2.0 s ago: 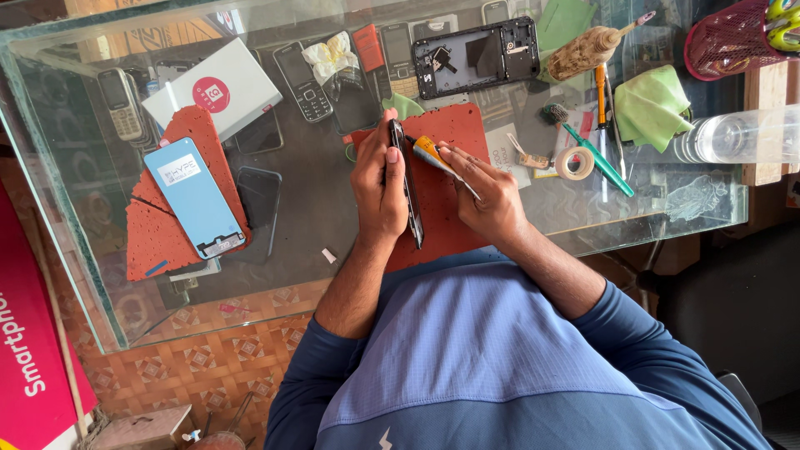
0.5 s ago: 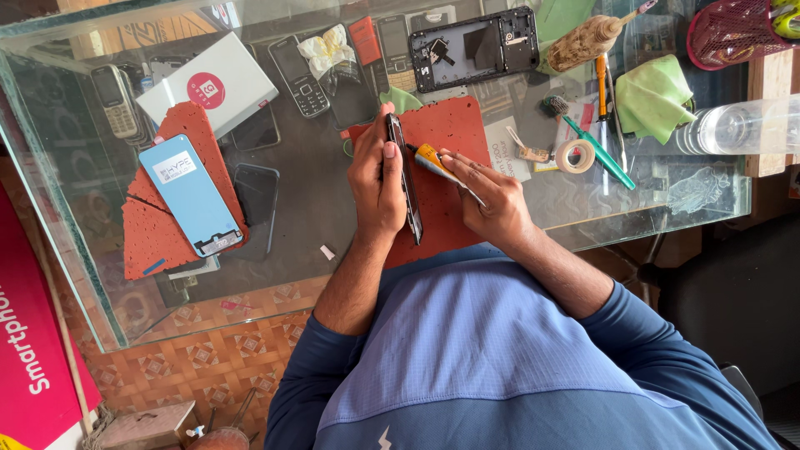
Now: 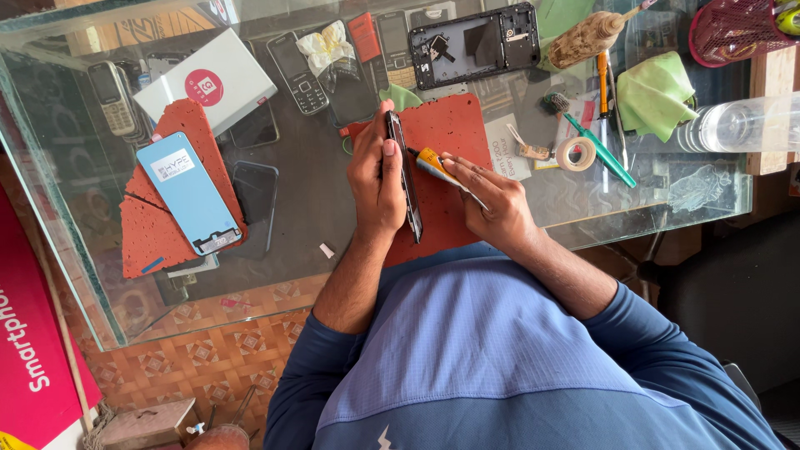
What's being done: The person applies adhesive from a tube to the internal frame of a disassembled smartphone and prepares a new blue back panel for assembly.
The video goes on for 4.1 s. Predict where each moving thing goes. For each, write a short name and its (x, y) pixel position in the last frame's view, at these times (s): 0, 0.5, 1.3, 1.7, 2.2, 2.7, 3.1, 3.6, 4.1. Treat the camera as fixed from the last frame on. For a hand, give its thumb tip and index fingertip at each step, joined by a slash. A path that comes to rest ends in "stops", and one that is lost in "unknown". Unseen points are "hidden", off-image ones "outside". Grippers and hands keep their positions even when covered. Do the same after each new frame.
yellow and silver adhesive tube: (446, 175) (446, 180) (447, 188) (449, 192) (451, 197) (452, 201) (454, 207) (456, 212) (457, 217)
right hand: (473, 187)/(446, 161) (472, 191)/(447, 167) (473, 197)/(449, 174) (473, 201)/(449, 179) (472, 205)/(452, 184) (474, 211)/(452, 190) (484, 218)/(455, 195) (486, 223)/(457, 200) (488, 226)/(459, 205)

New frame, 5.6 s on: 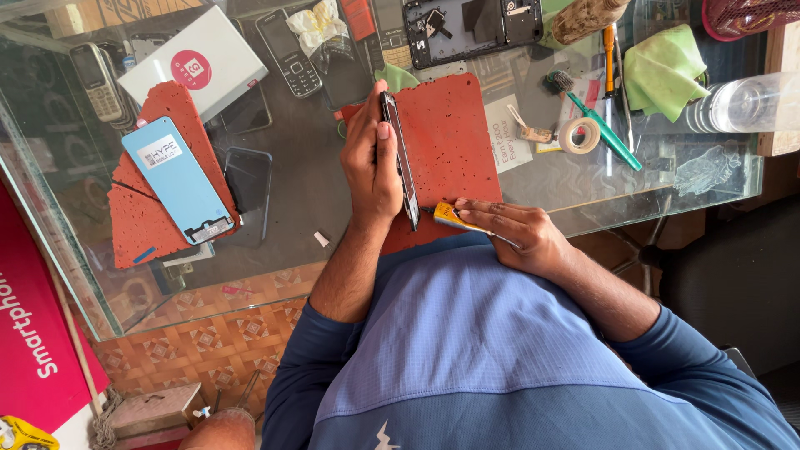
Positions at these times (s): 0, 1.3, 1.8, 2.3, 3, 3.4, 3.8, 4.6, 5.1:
smartphone internal frame: (400, 161) (374, 140) (406, 164) (408, 164) stops
yellow and silver adhesive tube: (466, 222) (494, 172) (469, 166) (467, 166) (465, 168) (466, 171) (466, 172) (468, 180) (468, 184)
left hand: (385, 126)/(383, 90) (362, 158)/(338, 141) (404, 195)/(371, 157) (408, 195)/(376, 157) (415, 194)/(384, 158) (416, 194)/(388, 161) stops
right hand: (493, 227)/(464, 210) (493, 181)/(493, 155) (490, 178)/(475, 145) (496, 183)/(472, 149) (494, 184)/(472, 153) (492, 184)/(472, 155) (496, 188)/(474, 158) (500, 198)/(472, 165) (498, 199)/(472, 170)

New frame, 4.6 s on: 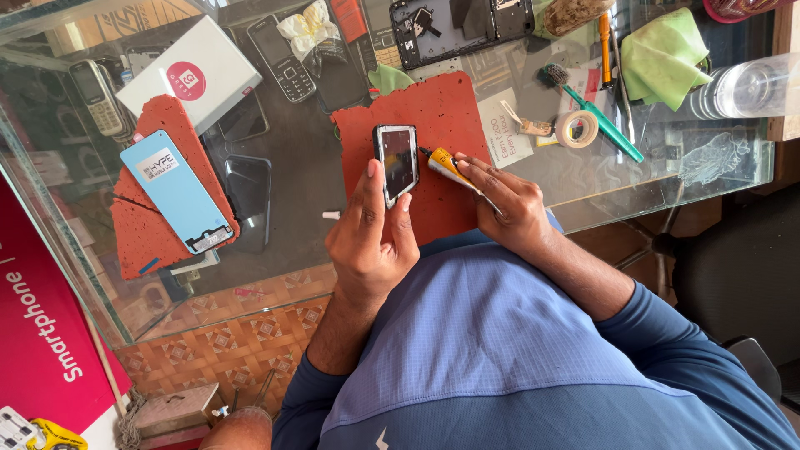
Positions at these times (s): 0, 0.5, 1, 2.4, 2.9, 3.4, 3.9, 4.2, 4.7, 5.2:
smartphone internal frame: (396, 162) (396, 163) (396, 162) (394, 160) (391, 160) (377, 160) (372, 161) (363, 166) (379, 186) (399, 168)
yellow and silver adhesive tube: (459, 176) (459, 180) (460, 186) (464, 198) (464, 199) (466, 201) (465, 202) (504, 176) (471, 207) (464, 170)
left hand: (403, 193)/(373, 161) (403, 193)/(373, 161) (403, 194)/(372, 163) (399, 192)/(368, 160) (394, 190)/(360, 160) (375, 191)/(333, 159) (368, 190)/(322, 160) (347, 207)/(304, 166) (272, 192)/(349, 166) (325, 182)/(363, 166)
right hand: (493, 193)/(461, 161) (491, 194)/(461, 167) (491, 199)/(463, 171) (493, 207)/(466, 183) (494, 210)/(465, 185) (499, 209)/(467, 185) (497, 209)/(466, 188) (504, 178)/(501, 158) (481, 210)/(461, 201) (473, 172)/(454, 158)

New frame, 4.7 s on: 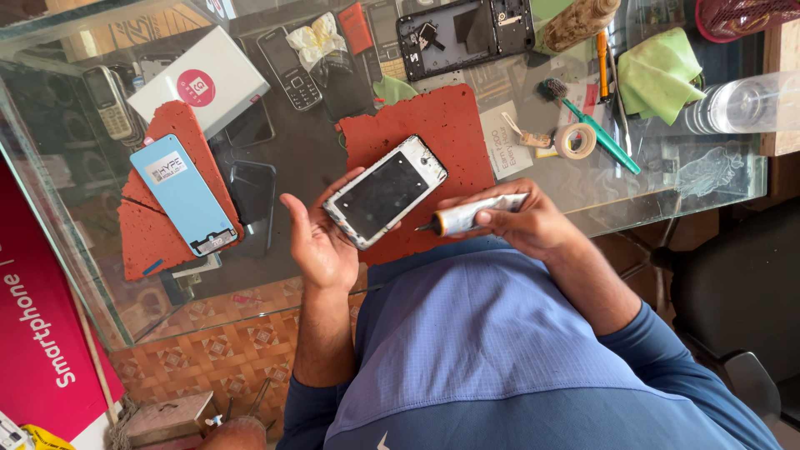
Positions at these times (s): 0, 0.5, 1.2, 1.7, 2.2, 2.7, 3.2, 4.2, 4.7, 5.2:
smartphone internal frame: (385, 193) (405, 176) (426, 178) stops
yellow and silver adhesive tube: (475, 215) (468, 178) (503, 148) (477, 153) (474, 153) (474, 154) (475, 158) (476, 169) (478, 175) (477, 180)
left hand: (281, 197)/(356, 173) (333, 187)/(370, 173) (415, 192)/(410, 162) (422, 191)/(418, 159) stops
right hand: (484, 218)/(465, 209) (477, 181)/(459, 166) (500, 151)/(503, 126) (483, 162)/(481, 136) (484, 164)/(479, 138) (485, 168)/(479, 140) (488, 170)/(479, 142) (489, 177)/(480, 153) (492, 185)/(481, 159) (499, 192)/(481, 166)

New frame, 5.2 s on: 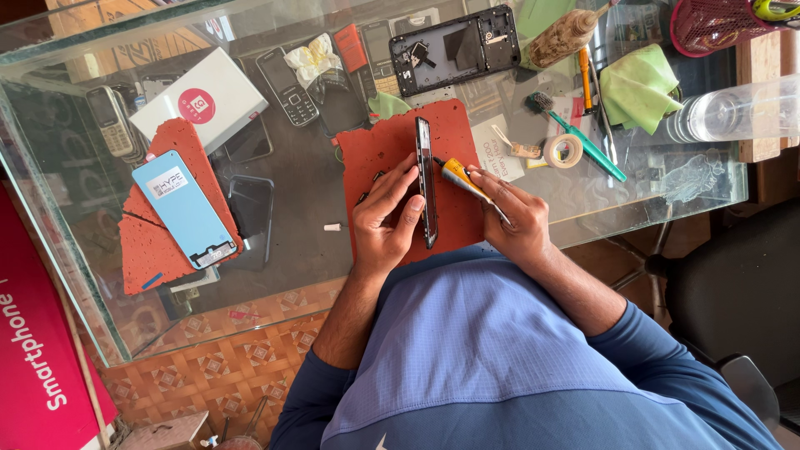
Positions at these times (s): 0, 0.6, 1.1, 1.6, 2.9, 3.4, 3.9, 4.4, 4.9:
yellow and silver adhesive tube: (471, 186) (473, 193) (474, 197) (475, 202) (478, 216) (479, 221) (480, 226) (481, 230) (482, 235)
right hand: (493, 198)/(475, 173) (493, 203)/(476, 179) (498, 208)/(476, 186) (494, 212)/(475, 189) (496, 223)/(477, 204) (495, 227)/(478, 208) (499, 230)/(480, 213) (505, 234)/(479, 216) (505, 237)/(478, 222)

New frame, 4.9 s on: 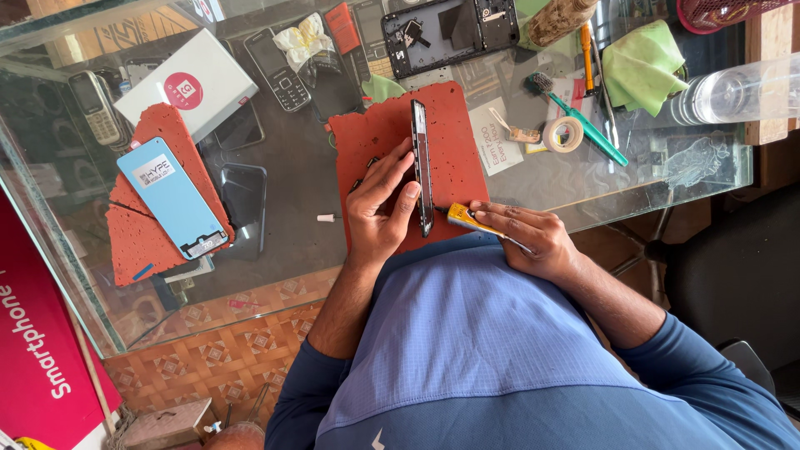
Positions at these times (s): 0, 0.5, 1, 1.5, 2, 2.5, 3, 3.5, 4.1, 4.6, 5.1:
smartphone internal frame: (421, 167) (423, 168) (422, 167) (411, 169) (419, 174) (398, 165) (384, 153) stops
yellow and silver adhesive tube: (482, 226) (483, 229) (485, 234) (501, 227) (535, 181) (526, 184) (483, 219) stops
left hand: (417, 183)/(412, 153) (417, 184)/(412, 154) (417, 183)/(412, 154) (394, 178)/(387, 146) (378, 169)/(398, 151) (345, 176)/(399, 149) (324, 202)/(357, 129) (327, 210)/(360, 135) stops
right hand: (506, 228)/(478, 213) (509, 234)/(479, 216) (506, 237)/(479, 222) (512, 233)/(495, 215) (534, 190)/(531, 169) (522, 190)/(524, 167) (492, 227)/(487, 205) (491, 227)/(482, 204) (490, 224)/(484, 203) stops

